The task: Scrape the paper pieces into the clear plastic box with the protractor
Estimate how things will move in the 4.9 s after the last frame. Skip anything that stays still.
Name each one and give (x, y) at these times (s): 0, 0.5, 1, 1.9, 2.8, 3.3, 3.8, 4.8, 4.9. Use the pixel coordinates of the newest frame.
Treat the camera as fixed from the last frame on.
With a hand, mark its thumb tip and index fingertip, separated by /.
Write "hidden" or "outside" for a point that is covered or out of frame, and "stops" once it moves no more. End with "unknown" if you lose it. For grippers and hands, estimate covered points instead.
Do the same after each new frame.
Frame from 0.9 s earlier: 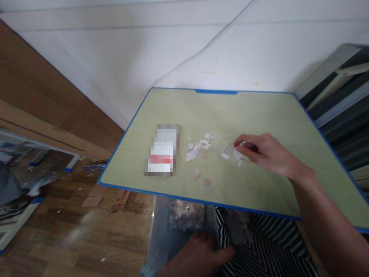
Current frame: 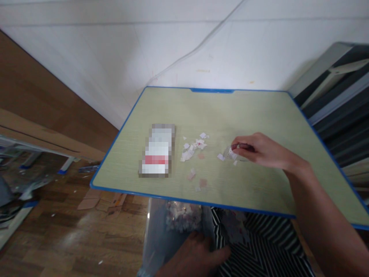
clear plastic protractor: (233, 152) (220, 151) (221, 156) (226, 153) (224, 149) (223, 151) (223, 148) (237, 143) (237, 150)
small bunch of white paper pieces: (232, 155) (235, 162) (235, 162) (235, 162) (235, 162) (235, 162) (235, 162) (236, 160) (238, 164)
right hand: (232, 151)/(233, 154) (222, 152)/(218, 152) (222, 154)/(219, 156) (228, 151)/(227, 155) (225, 146)/(224, 149) (224, 147)/(221, 149) (225, 145)/(222, 146) (239, 142)/(238, 145) (238, 147)/(238, 150)

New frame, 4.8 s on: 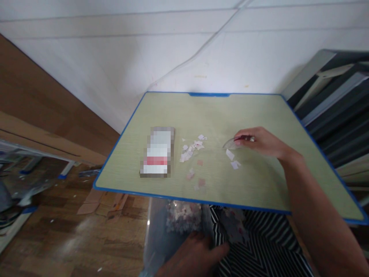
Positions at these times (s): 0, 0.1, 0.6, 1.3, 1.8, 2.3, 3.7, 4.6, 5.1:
clear plastic protractor: (233, 144) (233, 150) (245, 184) (258, 201) (229, 143) (215, 140) (202, 155) (198, 157) (199, 157)
small bunch of white paper pieces: (232, 159) (234, 163) (248, 198) hidden hidden hidden hidden hidden hidden
left hand: (211, 265)/(226, 250) (210, 265)/(225, 250) (206, 264)/(226, 247) (207, 264)/(224, 246) (209, 267)/(227, 246) (216, 263)/(226, 248) (221, 260)/(229, 249) (222, 265)/(230, 250) (223, 267)/(232, 249)
right hand: (235, 142)/(234, 145) (234, 147)/(234, 150) (243, 179)/(244, 185) (260, 197)/(259, 201) (233, 142)/(231, 144) (217, 139)/(215, 142) (206, 152)/(206, 157) (201, 154)/(201, 159) (202, 155)/(203, 162)

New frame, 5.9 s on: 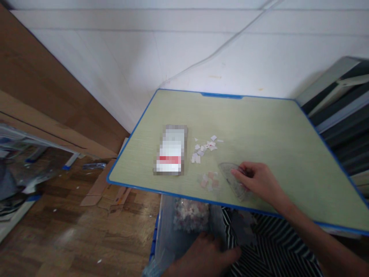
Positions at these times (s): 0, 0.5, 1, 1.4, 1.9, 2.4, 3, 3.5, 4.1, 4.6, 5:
clear plastic protractor: (232, 178) (202, 177) (190, 186) (194, 184) (200, 190) (202, 185) (209, 155) (216, 161) (209, 160) (205, 159) (211, 160)
pink paper pieces: (210, 181) (199, 189) (188, 204) hidden hidden hidden hidden hidden hidden hidden hidden
right hand: (231, 170)/(243, 181) (202, 173)/(209, 177) (193, 184)/(198, 187) (198, 184)/(203, 189) (203, 188)/(209, 192) (206, 186)/(213, 192) (215, 157)/(208, 153) (218, 161)/(211, 159) (213, 159)/(206, 156) (210, 160)/(203, 157) (217, 160)/(208, 158)

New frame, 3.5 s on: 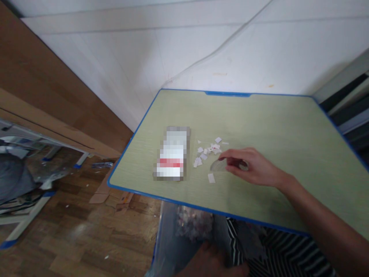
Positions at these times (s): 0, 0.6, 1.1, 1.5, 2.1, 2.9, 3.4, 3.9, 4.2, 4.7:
clear plastic protractor: (220, 165) (213, 165) (209, 163) (215, 164) (216, 161) (213, 167) (213, 162) (213, 174) (245, 181) (238, 180)
small bunch of white paper pieces: (211, 178) (211, 178) (211, 178) (211, 178) (211, 178) (209, 177) (210, 175) (218, 185) (242, 191) (249, 196)
right hand: (223, 166)/(215, 164) (217, 163)/(210, 160) (215, 165)/(207, 161) (221, 165)/(212, 162) (222, 164)/(212, 159) (217, 168)/(210, 165) (220, 163)/(211, 159) (217, 174)/(213, 172) (249, 181)/(252, 185) (239, 180)/(240, 185)

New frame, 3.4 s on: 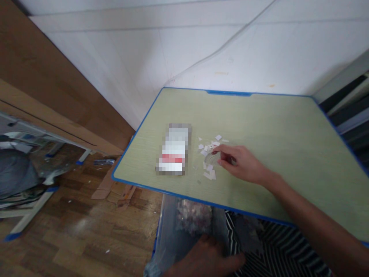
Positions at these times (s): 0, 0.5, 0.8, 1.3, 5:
clear plastic protractor: (213, 158) (213, 170) (243, 177) (236, 176) (225, 159)
small bunch of white paper pieces: (209, 171) (217, 180) (240, 186) (248, 191) hidden
left hand: (228, 272)/(240, 259) (228, 271)/(240, 258) (225, 273)/(240, 256) (219, 268)/(239, 256) (234, 270)/(238, 260)
right hand: (220, 160)/(211, 156) (216, 170)/(212, 168) (247, 177)/(250, 180) (237, 175)/(239, 180) (229, 159)/(220, 157)

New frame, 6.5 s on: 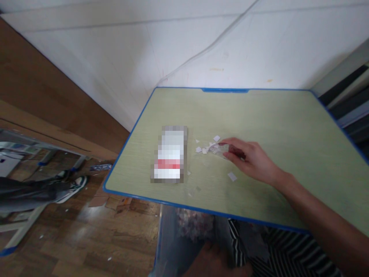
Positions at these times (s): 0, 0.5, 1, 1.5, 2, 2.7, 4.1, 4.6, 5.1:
clear plastic protractor: (220, 149) (217, 155) (217, 158) (216, 159) (222, 161) (220, 158) (213, 155) (219, 154) (225, 157)
right hand: (224, 153)/(216, 147) (225, 156)/(217, 151) (224, 161)/(217, 158) (223, 161)/(215, 159) (229, 162)/(220, 161) (227, 162)/(219, 160) (218, 156)/(211, 152) (224, 156)/(216, 151) (231, 159)/(223, 155)

